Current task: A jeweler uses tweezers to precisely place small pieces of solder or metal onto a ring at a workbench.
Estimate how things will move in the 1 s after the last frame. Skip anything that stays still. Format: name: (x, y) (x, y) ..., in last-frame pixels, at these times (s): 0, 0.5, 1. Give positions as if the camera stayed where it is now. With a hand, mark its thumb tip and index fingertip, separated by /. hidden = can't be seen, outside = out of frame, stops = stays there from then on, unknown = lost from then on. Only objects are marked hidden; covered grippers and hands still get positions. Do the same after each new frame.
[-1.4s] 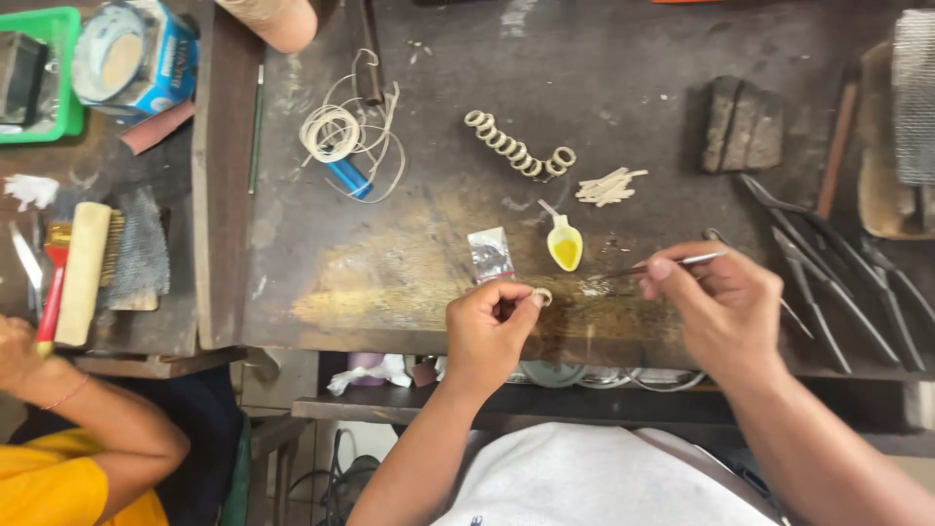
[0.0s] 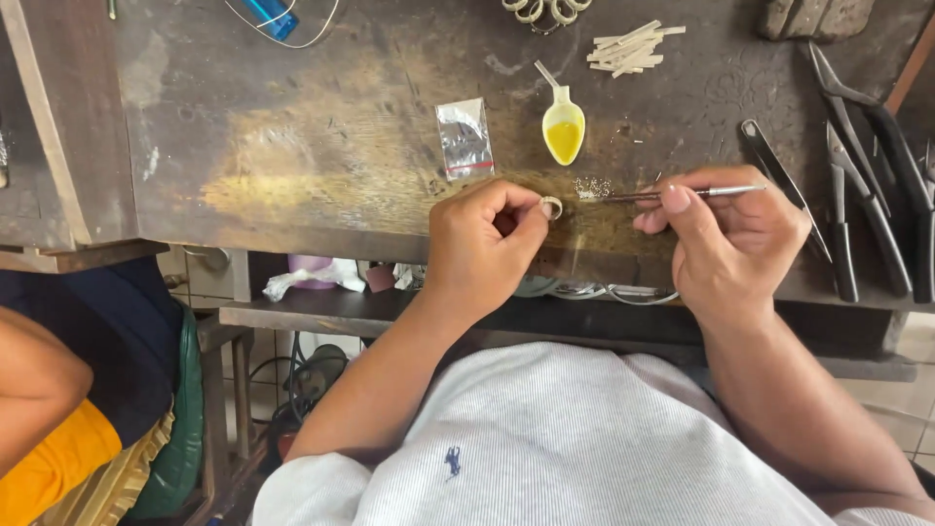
slim metal tweezers: (672, 194) (662, 199) (647, 202)
right hand: (669, 187)/(674, 188) (661, 196)/(662, 193) (642, 197)/(642, 197)

